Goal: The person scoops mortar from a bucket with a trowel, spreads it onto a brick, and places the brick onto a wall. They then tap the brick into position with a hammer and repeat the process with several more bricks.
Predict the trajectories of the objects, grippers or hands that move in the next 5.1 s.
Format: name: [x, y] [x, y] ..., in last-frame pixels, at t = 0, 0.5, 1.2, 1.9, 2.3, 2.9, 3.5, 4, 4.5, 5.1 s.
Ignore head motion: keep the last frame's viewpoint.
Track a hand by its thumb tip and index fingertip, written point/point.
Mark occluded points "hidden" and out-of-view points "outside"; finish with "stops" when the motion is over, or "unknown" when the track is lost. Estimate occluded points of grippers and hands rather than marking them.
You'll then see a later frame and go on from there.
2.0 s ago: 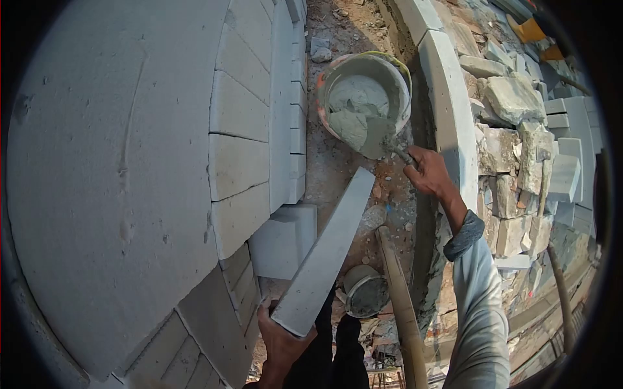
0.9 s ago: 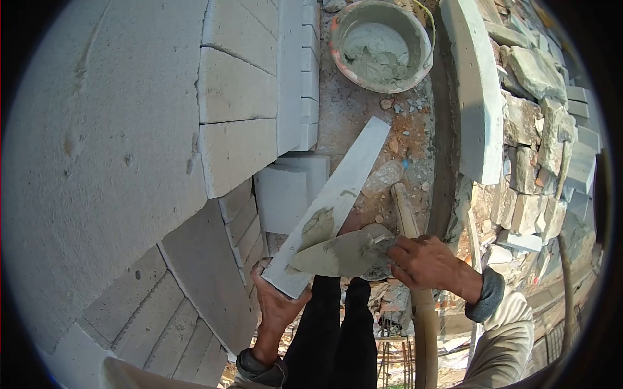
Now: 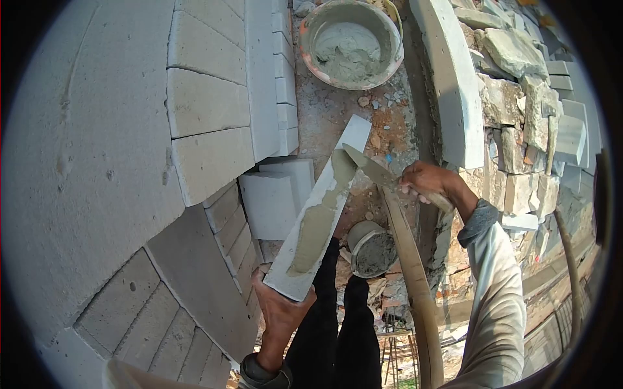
long white concrete brick: [320, 208] [325, 208] [320, 201] [318, 196] [315, 194] [316, 195] [320, 196] [317, 192] [321, 190] [320, 182]
mortar trowel: [378, 172] [356, 245] [368, 260] [377, 153] [381, 161] [374, 180] [337, 51] [390, 106] [381, 150] [382, 153]
left hand: [311, 287]/[268, 266] [320, 280]/[273, 254] [304, 274]/[254, 244] [298, 283]/[256, 258] [292, 285]/[250, 256] [294, 288]/[253, 260] [293, 282]/[273, 258] [287, 286]/[251, 255] [292, 284]/[249, 257] [288, 271]/[243, 240]
right hand: [403, 180]/[406, 190] [403, 255]/[411, 262] [423, 273]/[428, 267] [400, 165]/[407, 166] [405, 171]/[408, 178] [399, 191]/[407, 198] [351, 66]/[352, 65] [420, 142]/[419, 134] [399, 191]/[398, 177] [392, 193]/[395, 179]

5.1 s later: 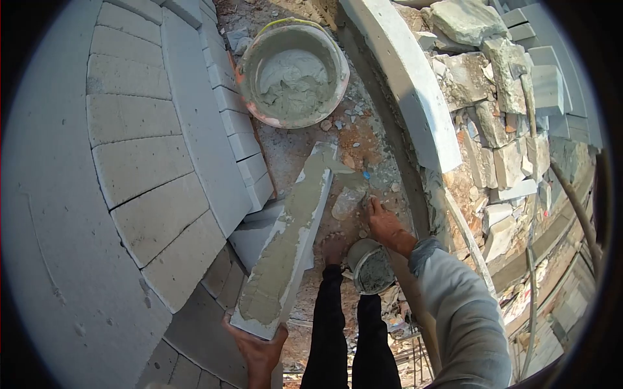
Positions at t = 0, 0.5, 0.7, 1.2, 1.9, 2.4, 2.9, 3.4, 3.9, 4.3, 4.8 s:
long white concrete brick: [290, 240] [286, 243] [285, 245] [303, 249] [316, 265] [294, 246] [293, 234] [310, 231] [311, 235] [311, 240] [301, 248]
mortar trowel: [352, 180] [342, 189] [366, 200] [348, 308] [374, 183] [284, 82] [286, 94] [397, 214] [429, 187] [435, 196] [453, 187]
left hand: [281, 327]/[234, 310] [277, 326]/[231, 308] [279, 324]/[232, 306] [300, 317]/[242, 291] [312, 325]/[266, 309] [300, 324]/[254, 294] [290, 323]/[244, 293] [277, 321]/[233, 291] [262, 319]/[223, 289] [268, 323]/[229, 295] [265, 324]/[228, 296]
right hand: [373, 217]/[372, 203] [365, 201]/[363, 216] [389, 230]/[391, 225] [341, 314]/[356, 296] [375, 241]/[388, 223] [295, 99]/[296, 99] [317, 129]/[317, 122] [382, 264]/[384, 253] [401, 194]/[401, 198] [394, 199]/[401, 204] [414, 158]/[418, 173]

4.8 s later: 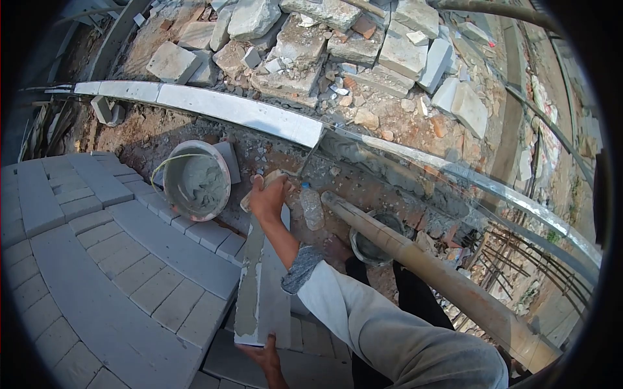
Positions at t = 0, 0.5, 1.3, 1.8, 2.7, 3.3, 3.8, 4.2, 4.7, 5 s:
long white concrete brick: [262, 277] [259, 276] [248, 271] [249, 274] outside hidden [372, 147] [386, 180] [369, 162] [365, 158]
mortar trowel: [309, 158] [313, 148] [254, 192] [381, 277] outside hidden hidden hidden hidden hidden
left hand: [272, 336]/[239, 330] [270, 336]/[237, 330] [270, 331]/[235, 327] [273, 327]/[236, 323] outside [417, 337]/[414, 266] [368, 259]/[354, 233] [401, 192]/[370, 185] [377, 168]/[354, 170] [370, 164]/[351, 166]
right hand: [258, 177]/[281, 175] [266, 161]/[291, 165] [290, 216]/[268, 226] [381, 292]/[386, 293] outside/[306, 380] unknown

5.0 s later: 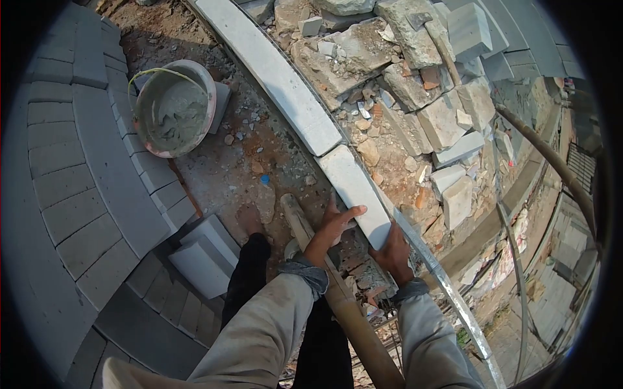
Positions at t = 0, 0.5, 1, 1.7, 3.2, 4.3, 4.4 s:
long white concrete brick: [356, 195] [358, 193] [356, 192] [379, 221] [378, 225] stops
left hand: [363, 208]/[337, 194] [364, 204]/[339, 190] [364, 202]/[344, 188] [362, 203]/[349, 187] [364, 203]/[345, 196] [364, 208]/[383, 199] [364, 207]/[383, 199]
right hand: [372, 249]/[395, 220] [373, 244]/[395, 216] [373, 245]/[395, 216] [398, 293]/[420, 279] [403, 298]/[420, 285] stops

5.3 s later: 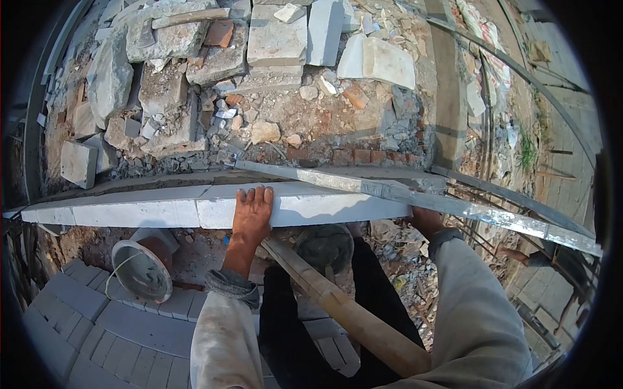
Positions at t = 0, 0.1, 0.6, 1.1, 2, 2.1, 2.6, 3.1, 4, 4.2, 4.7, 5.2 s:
long white concrete brick: [304, 205] [305, 205] [305, 206] [305, 203] [300, 204] [300, 204] [300, 204] [297, 199] [283, 204] [286, 201] [313, 205] [313, 205]
wooden-handled hammer: [185, 18] [185, 18] [185, 18] [185, 18] [185, 18] [185, 18] [185, 18] [185, 18] [178, 24] [164, 62] [222, 359] [425, 386]
left hand: [263, 217]/[267, 192] [263, 218]/[267, 191] [264, 222]/[267, 191] [265, 221]/[266, 188] [276, 226]/[242, 208] [276, 225]/[242, 207] [276, 227]/[240, 209] [274, 226]/[240, 209] [242, 239]/[227, 219] [246, 235]/[227, 217] [208, 277]/[185, 263] [264, 376]/[254, 372]
right hand: [411, 208]/[411, 193] [412, 208]/[410, 193] [409, 215]/[409, 192] [408, 218]/[409, 190] [407, 220]/[408, 198] [407, 220]/[407, 197] [406, 218]/[406, 197] [346, 238]/[356, 231] [193, 41]/[200, 25] [176, 90]/[184, 92] outside/[267, 380] [448, 380]/[447, 371]

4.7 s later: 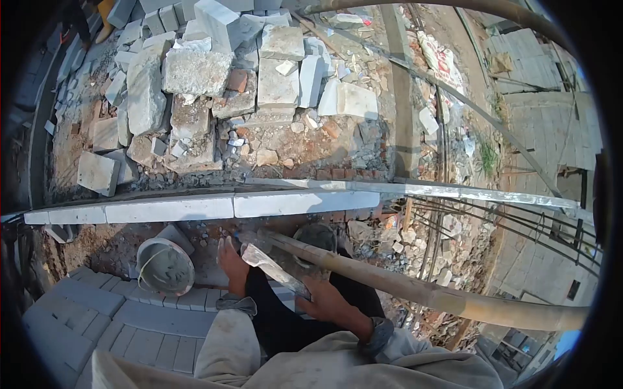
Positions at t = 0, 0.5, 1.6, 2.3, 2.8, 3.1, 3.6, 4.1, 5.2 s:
wooden-handled hammer: [275, 269] [408, 317] [352, 217] [335, 216] [339, 215] [340, 214] [338, 218] [335, 216] [342, 228]
left hand: [245, 246]/[228, 238] [284, 328]/[274, 330] [311, 239]/[293, 238] [307, 209]/[283, 200] [307, 208]/[282, 200] [307, 208]/[282, 199] [307, 209]/[282, 199] [301, 209]/[277, 201] [292, 211]/[270, 204]
right hand: [298, 301]/[301, 284] [426, 315]/[422, 306] [366, 241]/[368, 233] [347, 238]/[352, 234] [351, 237]/[356, 232] [353, 237]/[358, 232] [351, 239]/[356, 235] [350, 238]/[355, 233] [359, 247]/[361, 240]

